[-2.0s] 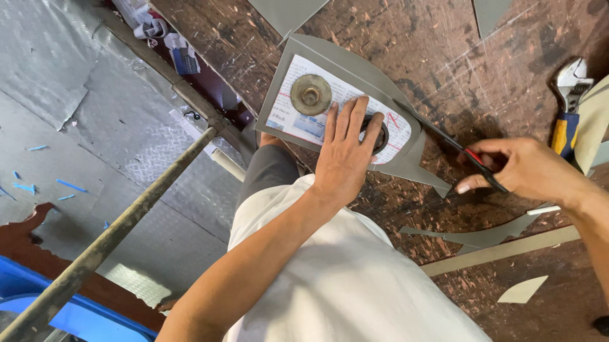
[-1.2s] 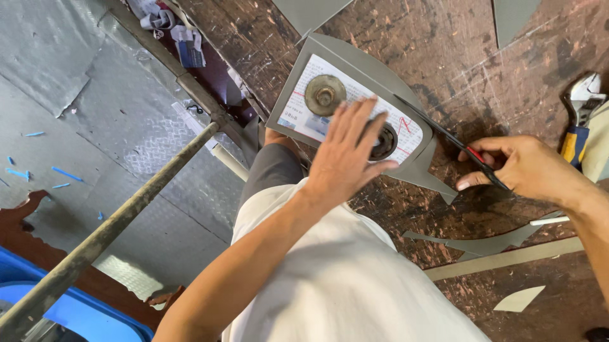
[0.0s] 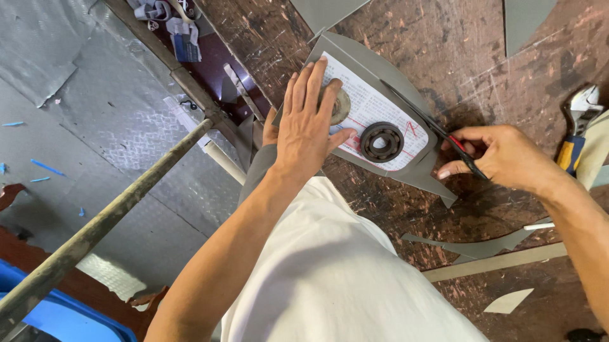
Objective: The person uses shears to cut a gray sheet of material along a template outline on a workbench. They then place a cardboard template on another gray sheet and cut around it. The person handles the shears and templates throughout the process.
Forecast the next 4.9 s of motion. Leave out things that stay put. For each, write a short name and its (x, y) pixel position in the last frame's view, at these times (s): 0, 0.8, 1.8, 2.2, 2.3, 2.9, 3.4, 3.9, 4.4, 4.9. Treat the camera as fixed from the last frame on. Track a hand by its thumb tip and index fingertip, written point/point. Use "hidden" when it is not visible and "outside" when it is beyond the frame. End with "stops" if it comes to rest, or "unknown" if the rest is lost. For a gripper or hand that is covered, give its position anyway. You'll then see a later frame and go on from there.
red and black handled shears: (443, 135) (422, 120) (408, 106) (405, 101) (399, 98) (394, 91) (451, 129) (388, 231) (389, 240) (448, 230)
printed paper template: (363, 114) (363, 114) (363, 114) (363, 114) (363, 114) (363, 114) (363, 114) (370, 124) stops
brass-colored metal disc weight: (333, 105) (333, 105) (333, 105) (333, 105) (333, 105) (333, 105) (333, 105) (337, 106) (403, 1) outside
rounded gray piece with beige backing: (364, 110) (364, 110) (364, 110) (364, 110) (364, 110) (364, 110) (364, 110) (361, 119) (360, 124) (367, 127)
curved gray offcut strip: hidden (386, 69) (386, 69) (386, 69) (386, 69) (386, 69) (451, 93) (405, 212) hidden hidden
left hand: (353, 136)/(338, 84) (353, 135)/(339, 82) (355, 135)/(338, 82) (357, 135)/(337, 83) (356, 136)/(337, 83) (355, 136)/(337, 84) (349, 131)/(337, 76) (320, 124)/(342, 90) (373, 26)/outside (320, 79)/(328, 21)
right hand: (439, 175)/(444, 150) (423, 163)/(429, 136) (409, 150)/(421, 127) (404, 147)/(418, 125) (401, 145)/(415, 121) (396, 138)/(409, 112) (421, 163)/(442, 151) (360, 240)/(368, 240) (347, 237)/(375, 240) (375, 184)/(428, 176)

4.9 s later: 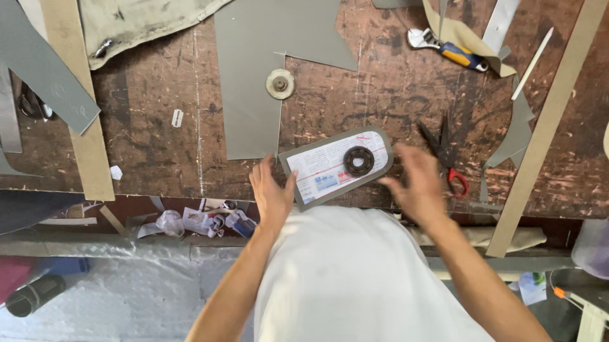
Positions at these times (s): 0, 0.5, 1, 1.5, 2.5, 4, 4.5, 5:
printed paper template: (336, 165) (336, 165) (340, 168) (407, 67) (453, 81) stops
black ball bearing weight: (359, 161) (416, 92) (422, 96) stops
rounded gray piece with beige backing: (336, 166) (334, 166) (334, 166) (334, 166) (354, 157) (347, 148) (347, 148) (363, 134)
left hand: (295, 172)/(271, 150) (308, 186)/(283, 164) (305, 188)/(299, 183) (284, 198)/(291, 173) (309, 142)/(305, 140) (306, 132)/(293, 132) (315, 137)/(302, 134) (335, 149)/(326, 117)
right hand: (384, 185)/(400, 149) (402, 109)/(410, 79) (360, 148)/(359, 129) (430, 85)/(422, 87) (326, 199)/(333, 173) (332, 178)/(347, 148) (331, 178)/(347, 148) (355, 147)/(349, 140)

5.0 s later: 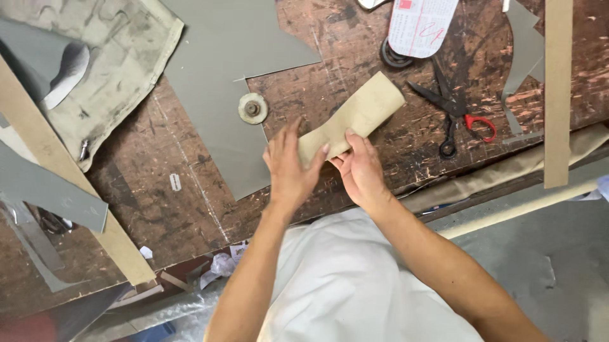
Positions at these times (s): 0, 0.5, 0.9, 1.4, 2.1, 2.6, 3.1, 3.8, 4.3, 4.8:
rounded gray piece with beige backing: (351, 120) (342, 141) (334, 143) stops
left hand: (328, 147)/(305, 120) (312, 152)/(309, 137) (338, 168)/(340, 143) (336, 173)/(342, 144) (341, 174)/(343, 145) stops
right hand: (350, 135)/(341, 130) (351, 166)/(361, 142) (341, 173)/(356, 139) (343, 173)/(357, 138) (345, 173)/(358, 137) (345, 173)/(358, 137) (346, 173)/(359, 138) (350, 174)/(361, 138) stops

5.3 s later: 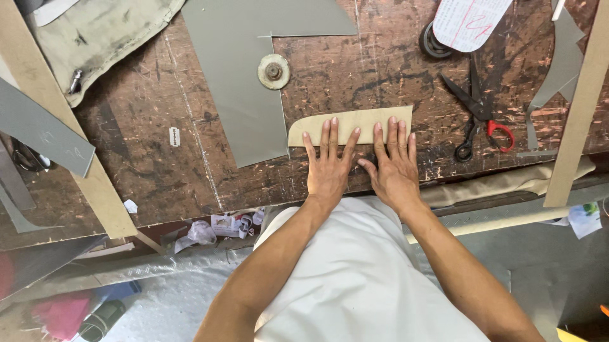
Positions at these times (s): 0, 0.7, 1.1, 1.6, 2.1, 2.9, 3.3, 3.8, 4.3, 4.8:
red and black handled shears: (479, 111) (479, 111) (479, 111) (479, 111) (479, 111) (360, 196) (317, 185) (316, 180) (322, 190) (328, 196)
left hand: (349, 160)/(358, 129) (350, 155)/(356, 127) (343, 142)/(336, 124) (361, 136)/(341, 118) (359, 134)/(334, 115) (371, 128)/(341, 102) (372, 131)/(343, 103) (366, 129)/(343, 106) (329, 142)/(342, 111) (323, 138)/(346, 109)
right hand: (361, 162)/(379, 125) (359, 162)/(378, 125) (356, 162)/(376, 124) (365, 166)/(376, 130) (458, 153)/(484, 118) (381, 219)/(374, 206) (325, 205)/(329, 191) (328, 205)/(334, 193) (323, 210)/(332, 206) (331, 208)/(336, 202)

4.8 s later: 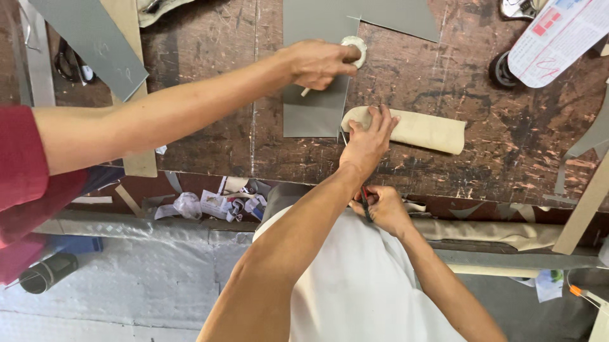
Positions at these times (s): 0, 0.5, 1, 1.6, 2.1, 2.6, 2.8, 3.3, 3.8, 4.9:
red and black handled shears: (362, 190) (361, 195) (361, 198) (360, 196) (365, 194) (365, 195) (363, 200) (476, 211) (501, 158) (502, 145)
rounded gray piece with beige backing: (404, 129) (406, 130) (405, 130) (406, 130) (405, 130) (406, 130) (405, 130) (408, 128) (397, 112) (331, 89)
left hand: (363, 137)/(395, 115) (369, 142)/(397, 117) (372, 142)/(396, 116) (370, 142)/(397, 117) (372, 142)/(397, 116) (371, 144)/(396, 117) (372, 143)/(398, 116) (379, 145)/(388, 107) (368, 110)/(373, 105) (293, 118)/(302, 79)
right hand: (352, 206)/(358, 202) (353, 209)/(359, 203) (352, 215)/(354, 213) (350, 212)/(351, 208) (354, 209)/(359, 204) (354, 210)/(359, 205) (354, 218)/(360, 212) (461, 224)/(470, 218) (468, 176)/(486, 170) (304, 143)/(314, 110)

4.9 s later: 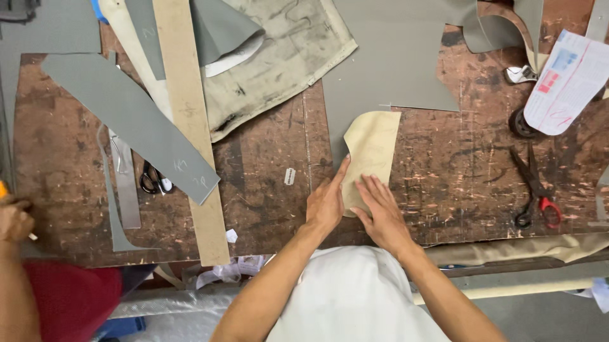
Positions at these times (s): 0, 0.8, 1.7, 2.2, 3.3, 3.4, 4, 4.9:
rounded gray piece with beige backing: (370, 160) (358, 138) (369, 148) (365, 138) (368, 192) (369, 188) (377, 188) (374, 185)
left hand: (339, 187)/(344, 156) (337, 166)/(325, 137) (333, 124)/(349, 102) (364, 175)/(371, 125) (349, 211)/(356, 185) (347, 196)/(354, 170) (353, 186)/(353, 159) (340, 191)/(342, 172)
right hand: (355, 210)/(359, 180) (355, 189)/(354, 160) (352, 197)/(353, 173) (347, 212)/(348, 192) (368, 194)/(375, 172) (364, 196)/(369, 172) (364, 197)/(358, 181) (364, 210)/(358, 188)

